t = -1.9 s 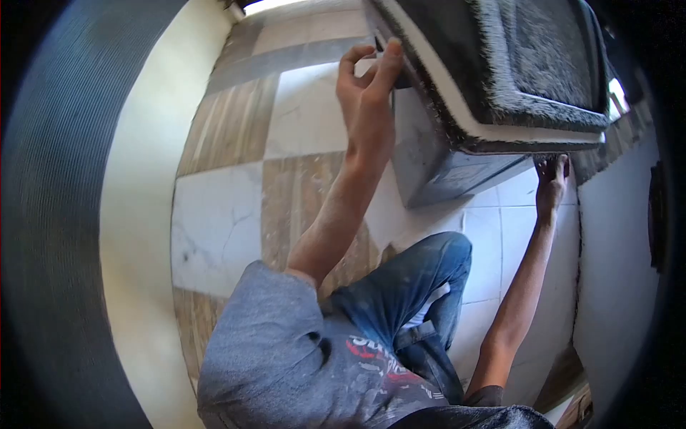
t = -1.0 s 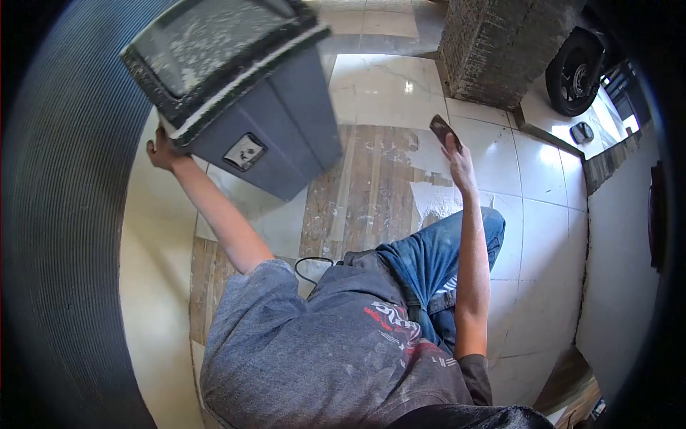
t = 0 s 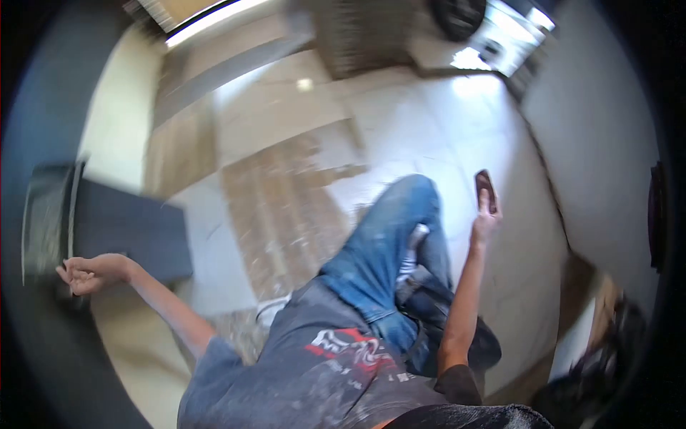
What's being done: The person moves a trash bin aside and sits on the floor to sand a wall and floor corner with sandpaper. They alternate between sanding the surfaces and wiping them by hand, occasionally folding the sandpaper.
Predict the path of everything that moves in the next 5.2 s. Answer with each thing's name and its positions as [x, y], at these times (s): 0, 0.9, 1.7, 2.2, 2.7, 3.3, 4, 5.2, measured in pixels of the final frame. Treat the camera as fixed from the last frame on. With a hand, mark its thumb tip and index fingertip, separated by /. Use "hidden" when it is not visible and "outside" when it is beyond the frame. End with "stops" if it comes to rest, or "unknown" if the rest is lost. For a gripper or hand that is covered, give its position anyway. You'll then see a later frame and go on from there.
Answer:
reddish-brown sandpaper piece: [485, 189] [616, 119] [568, 77] [549, 86] [534, 93] [400, 155] [365, 74] [401, 104]
left hand: [68, 263]/[73, 263] [403, 125]/[401, 114] unknown
right hand: [485, 191]/[487, 185] [610, 111]/[610, 100] [567, 75]/[563, 59] [552, 92]/[544, 78] [535, 97]/[536, 93] [444, 175]/[443, 166] [445, 194]/[442, 187] [446, 212]/[443, 206]

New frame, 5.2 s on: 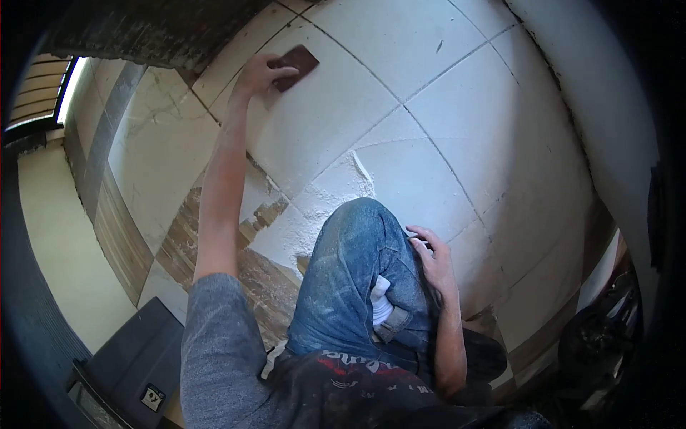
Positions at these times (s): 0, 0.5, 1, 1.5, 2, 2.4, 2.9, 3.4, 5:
reddish-brown sandpaper piece: [294, 66] [235, 30] [251, 30] [517, 137] hidden hidden outside [546, 13] hidden
left hand: [295, 71]/[282, 66] [258, 25]/[245, 33] [280, 37]/[263, 41] [491, 145]/[486, 136] [388, 91]/[382, 70] stops
right hand: [415, 244]/[410, 230] [423, 245]/[420, 232] [426, 239]/[423, 223] [526, 142]/[531, 128] unknown

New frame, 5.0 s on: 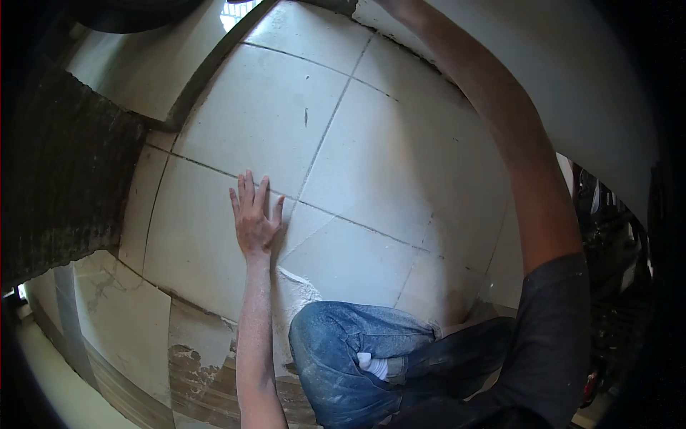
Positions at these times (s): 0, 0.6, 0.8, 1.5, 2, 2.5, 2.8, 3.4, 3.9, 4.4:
reddish-brown sandpaper piece: hidden outside [341, 20] [389, 111] [510, 90] [590, 220] [497, 162] [498, 156] [498, 152] [515, 131]
right hand: outside outside [339, 27]/[340, 24] [404, 89]/[396, 89] [517, 94]/[521, 96] [588, 220]/[589, 217] [519, 159]/[507, 152] [643, 234]/[645, 234] [511, 151]/[506, 148] [531, 128]/[527, 127]

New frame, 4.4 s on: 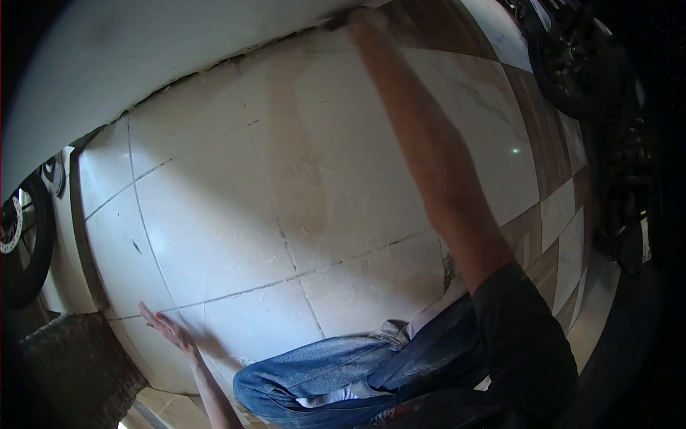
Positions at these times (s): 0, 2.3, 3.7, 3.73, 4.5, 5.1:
reddish-brown sandpaper piece: [341, 19] [369, 20] [347, 14] [347, 16] [367, 5] [365, 10]
left hand: [159, 308]/[144, 296] [294, 253]/[304, 228] [303, 253]/[316, 230] [304, 253]/[317, 231] [302, 256]/[318, 232] [296, 257]/[314, 232]
right hand: outside/[354, 0] [362, 7]/[353, 11] [352, 19]/[364, 13] [352, 20]/[364, 13] [340, 13]/[334, 17] [360, 11]/[353, 12]

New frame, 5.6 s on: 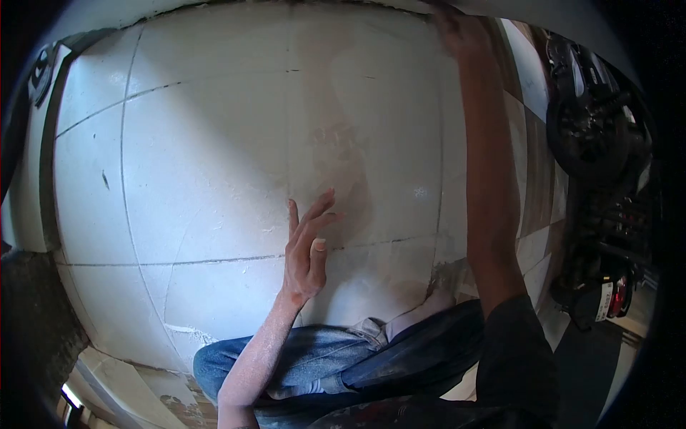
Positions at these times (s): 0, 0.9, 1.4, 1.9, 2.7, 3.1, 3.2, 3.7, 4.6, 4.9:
reddish-brown sandpaper piece: [439, 9] [414, 4] [399, 3] [393, 3] [382, 4] [379, 2] [379, 2] [393, 8] [416, 18] [432, 26]
left hand: [321, 238]/[339, 213] [315, 240]/[334, 216] [313, 239]/[333, 214] [301, 240]/[324, 212] [294, 238]/[318, 208] [293, 240]/[318, 209] [299, 235]/[322, 206] [292, 242]/[315, 209] [299, 240]/[320, 210] [298, 238]/[322, 212]
right hand: [442, 13]/[440, 14] [432, 6]/[426, 1] [446, 9]/[437, 4] [470, 18]/[461, 16] outside outside outside [438, 1]/outside [435, 12]/[434, 7] [446, 13]/[443, 11]

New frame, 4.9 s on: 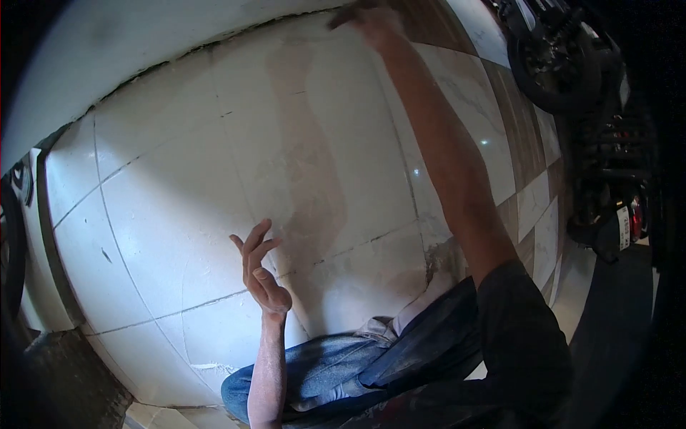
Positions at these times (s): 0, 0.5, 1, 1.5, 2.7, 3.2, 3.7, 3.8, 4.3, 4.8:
reddish-brown sandpaper piece: [345, 17] [360, 6] [361, 5] hidden [310, 249] [324, 342] [447, 389] [458, 387] [486, 388] [499, 375]
left hand: [254, 270]/[278, 239] [256, 269]/[281, 238] [262, 273]/[284, 241] [259, 267]/[281, 238] [308, 294]/[264, 263] [364, 369]/[322, 339] [426, 405]/[430, 400] [439, 400]/[445, 396] [467, 402]/[478, 403] [485, 393]/[485, 387]
right hand: outside outside outside outside [327, 253]/[320, 240] [350, 355]/[334, 345] [450, 377]/[469, 388] [460, 376]/[478, 388] [482, 393]/[538, 355] [496, 364]/[563, 306]

